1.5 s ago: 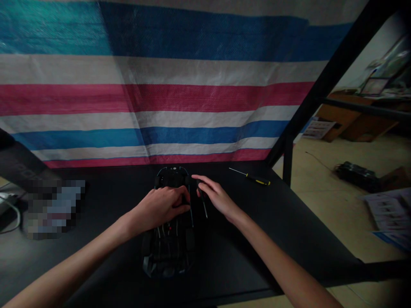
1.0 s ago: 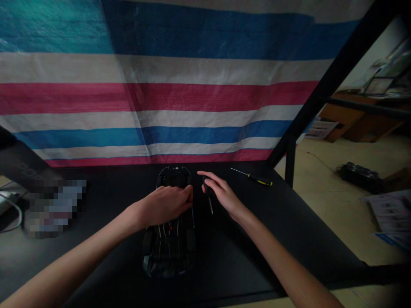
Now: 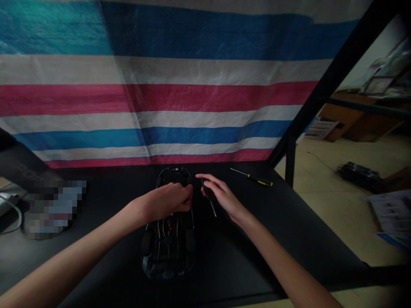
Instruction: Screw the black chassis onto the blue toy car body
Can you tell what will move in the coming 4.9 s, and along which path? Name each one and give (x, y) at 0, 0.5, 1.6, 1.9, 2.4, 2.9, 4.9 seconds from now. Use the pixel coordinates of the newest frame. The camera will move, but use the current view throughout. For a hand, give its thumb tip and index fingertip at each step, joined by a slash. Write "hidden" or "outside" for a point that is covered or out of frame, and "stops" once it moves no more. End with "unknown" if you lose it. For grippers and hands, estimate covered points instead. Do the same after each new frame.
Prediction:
left hand: (191, 203)/(187, 205) (182, 198)/(185, 203) (188, 205)/(190, 202) (189, 205)/(189, 201) (186, 194)/(190, 198) (191, 197)/(194, 199) (159, 192)/(162, 176)

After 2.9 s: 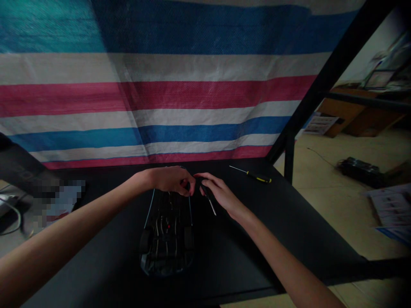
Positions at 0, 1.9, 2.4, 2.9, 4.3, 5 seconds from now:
black-handled screwdriver: (207, 194) hidden hidden (247, 217) (145, 182) (143, 186)
left hand: (189, 196)/(192, 197) (157, 191)/(160, 175) (158, 191)/(162, 177) (155, 194)/(159, 179) (155, 196)/(159, 188) (154, 197)/(158, 188)

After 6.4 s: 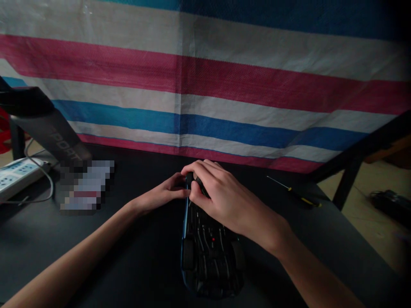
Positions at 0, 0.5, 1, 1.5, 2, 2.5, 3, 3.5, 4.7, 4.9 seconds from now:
right hand: (190, 183)/(183, 180) (195, 184)/(190, 183) (191, 185)/(190, 188) (195, 189)/(192, 188) (192, 190)/(189, 190) (192, 188)/(188, 189) (191, 185)/(189, 185) (193, 185)/(191, 185) (191, 191)/(188, 187) (191, 191)/(187, 188)

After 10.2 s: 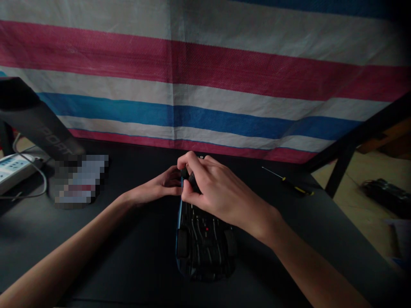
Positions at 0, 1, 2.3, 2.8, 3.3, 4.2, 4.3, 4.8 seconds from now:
right hand: (186, 184)/(177, 174) (183, 184)/(176, 175) (188, 190)/(179, 183) (187, 187)/(180, 183) (180, 185)/(179, 179) (182, 184)/(182, 184) (184, 186)/(179, 182) (179, 188)/(175, 179)

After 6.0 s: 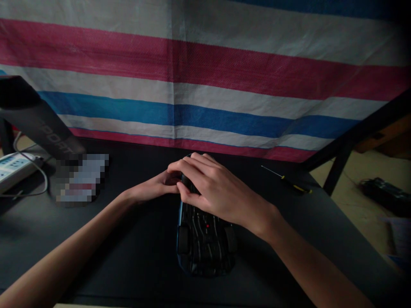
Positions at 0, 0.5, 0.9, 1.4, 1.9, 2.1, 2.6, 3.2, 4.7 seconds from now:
black-handled screwdriver: (187, 181) (187, 182) (187, 180) (186, 179) (192, 181) (193, 183) (235, 177) (242, 203) (239, 206)
left hand: (185, 191)/(189, 178) (184, 190)/(189, 178) (184, 190)/(189, 177) (185, 190)/(190, 172) (187, 188)/(191, 167) (186, 188)/(191, 166) (188, 188)/(192, 165) (185, 184)/(193, 167) (186, 179)/(191, 166)
right hand: (180, 185)/(169, 177) (179, 186)/(168, 175) (180, 184)/(172, 173) (178, 184)/(172, 171) (195, 182)/(185, 183) (195, 186)/(192, 195) (243, 163)/(239, 166) (236, 190)/(235, 186) (235, 175)/(237, 174)

